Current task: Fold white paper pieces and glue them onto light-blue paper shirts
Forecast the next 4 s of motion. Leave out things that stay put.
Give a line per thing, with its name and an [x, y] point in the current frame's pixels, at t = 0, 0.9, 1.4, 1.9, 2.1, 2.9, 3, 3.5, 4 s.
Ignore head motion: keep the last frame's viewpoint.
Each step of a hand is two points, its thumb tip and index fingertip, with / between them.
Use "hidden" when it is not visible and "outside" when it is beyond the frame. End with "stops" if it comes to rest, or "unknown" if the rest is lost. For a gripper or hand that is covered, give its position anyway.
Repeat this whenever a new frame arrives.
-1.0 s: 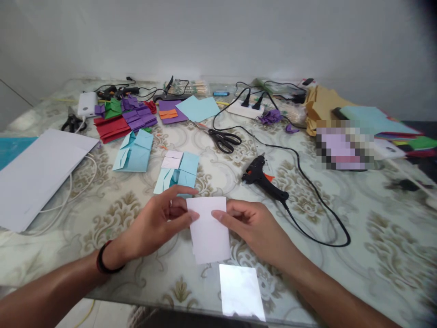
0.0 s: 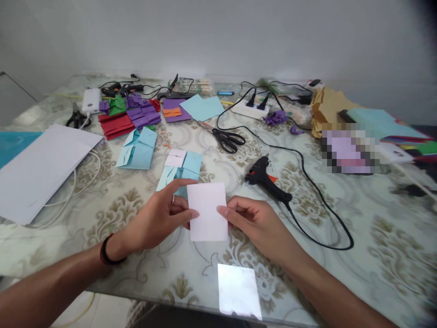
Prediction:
white paper piece: [208, 212] [205, 204] [204, 222] [204, 243] [200, 242] [206, 235] [208, 241] [217, 230] [212, 244]
left hand: [198, 212]/[196, 186] [197, 206]/[195, 204] [199, 216]/[197, 217] [204, 225]/[205, 234] [200, 220]/[198, 232] [201, 219]/[200, 224] [201, 223]/[197, 230] [196, 205]/[190, 216] [205, 226]/[203, 232]
right hand: [217, 206]/[227, 224] [210, 215]/[226, 237] [213, 215]/[222, 227] [207, 227]/[212, 236] [211, 224]/[220, 235] [214, 219]/[215, 225] [213, 225]/[214, 229] [225, 211]/[230, 216] [215, 227]/[214, 230]

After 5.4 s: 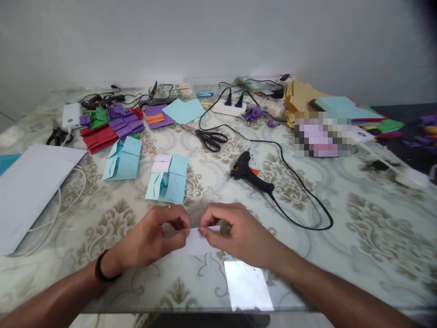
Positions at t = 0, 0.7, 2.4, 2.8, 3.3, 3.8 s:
white paper piece: [197, 241] [195, 213] [196, 208] [193, 211] [193, 224] [186, 203]
left hand: [185, 233]/[187, 238] [188, 209]/[183, 195] unknown
right hand: [204, 229]/[206, 236] [207, 201]/[209, 195] [209, 204]/[197, 200] [205, 207]/[198, 204] [207, 205]/[203, 204] [218, 222]/[198, 209]

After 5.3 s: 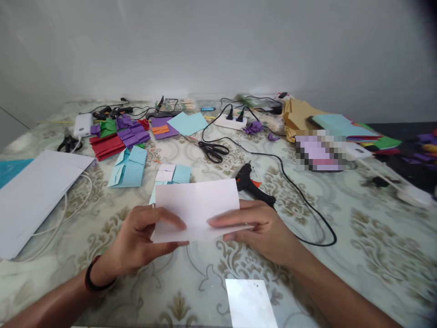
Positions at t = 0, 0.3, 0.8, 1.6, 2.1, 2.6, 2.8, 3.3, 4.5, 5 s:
white paper piece: [197, 210] [194, 209] [201, 202] [193, 227] [189, 245] [187, 250] [186, 250] [187, 252] [184, 242] [182, 237]
left hand: [187, 240]/[182, 232] [187, 236]/[187, 236] [178, 220]/[174, 239] [194, 246]/[184, 236] [196, 247]/[193, 238] [195, 242]/[183, 254] [195, 239]/[182, 251] [195, 241]/[188, 248] [193, 225]/[187, 235] [191, 223]/[186, 234]
right hand: [218, 240]/[210, 223] [220, 238]/[211, 228] [221, 217]/[218, 231] [204, 242]/[203, 231] [197, 236]/[215, 241] [197, 232]/[213, 241] [198, 228]/[213, 242] [197, 229]/[214, 242] [190, 241]/[207, 252] [191, 241]/[208, 253]

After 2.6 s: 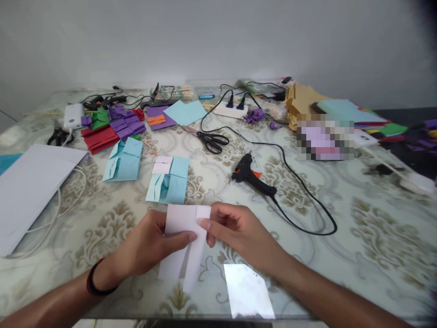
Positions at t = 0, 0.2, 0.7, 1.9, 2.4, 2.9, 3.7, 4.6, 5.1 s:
white paper piece: [184, 244] [184, 243] [184, 245] [181, 235] [180, 231] [172, 218] [186, 227] [203, 244] [202, 249]
left hand: [193, 235]/[181, 247] [193, 232]/[180, 244] [193, 234]/[186, 241] [190, 218]/[185, 228] [188, 216]/[184, 227] [179, 202]/[174, 212] [185, 214]/[182, 219] [190, 219]/[190, 226] [192, 223]/[192, 232]
right hand: [194, 226]/[211, 234] [195, 221]/[211, 235] [195, 223]/[213, 235] [187, 235]/[205, 245] [188, 235]/[207, 246] [188, 245]/[203, 248] [196, 222]/[203, 224] [200, 221]/[205, 226] [199, 224]/[201, 228]

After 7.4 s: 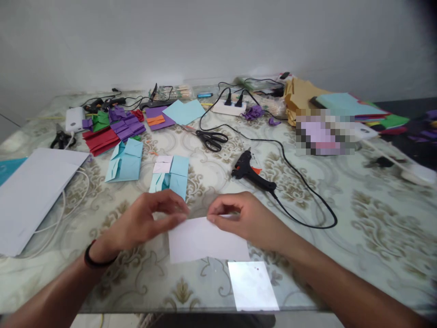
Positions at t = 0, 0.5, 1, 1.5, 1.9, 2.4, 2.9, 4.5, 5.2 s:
white paper piece: [206, 240] [191, 219] [200, 226] [200, 240] [201, 241] [200, 226] [196, 208] [193, 235] [194, 239]
left hand: [186, 218]/[188, 214] [177, 206]/[182, 205] [185, 221]/[193, 213] unknown
right hand: [208, 218]/[210, 222] [229, 221]/[209, 205] [214, 258]/[198, 234] [214, 255]/[201, 244] [214, 271]/[199, 254] [201, 230]/[206, 235] [205, 215]/[203, 195] [194, 206]/[208, 217] [196, 211]/[214, 217]

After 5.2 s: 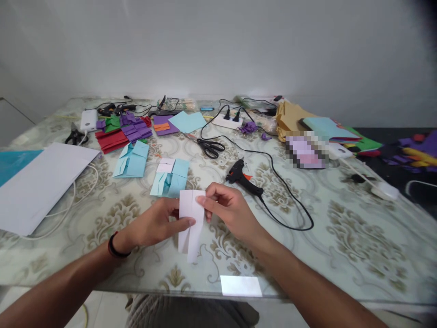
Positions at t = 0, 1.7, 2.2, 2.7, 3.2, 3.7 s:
white paper piece: [191, 224] [186, 207] [181, 197] [175, 193] [169, 185] [176, 190]
left hand: [196, 219]/[200, 223] [189, 204]/[189, 213] [184, 192]/[184, 202] [183, 192]/[183, 196] [175, 183]/[177, 187] [182, 190]/[182, 196]
right hand: [195, 200]/[209, 207] [187, 214]/[201, 221] [186, 210]/[202, 223] [186, 210]/[201, 226] [186, 209]/[195, 216] [186, 209]/[196, 221]

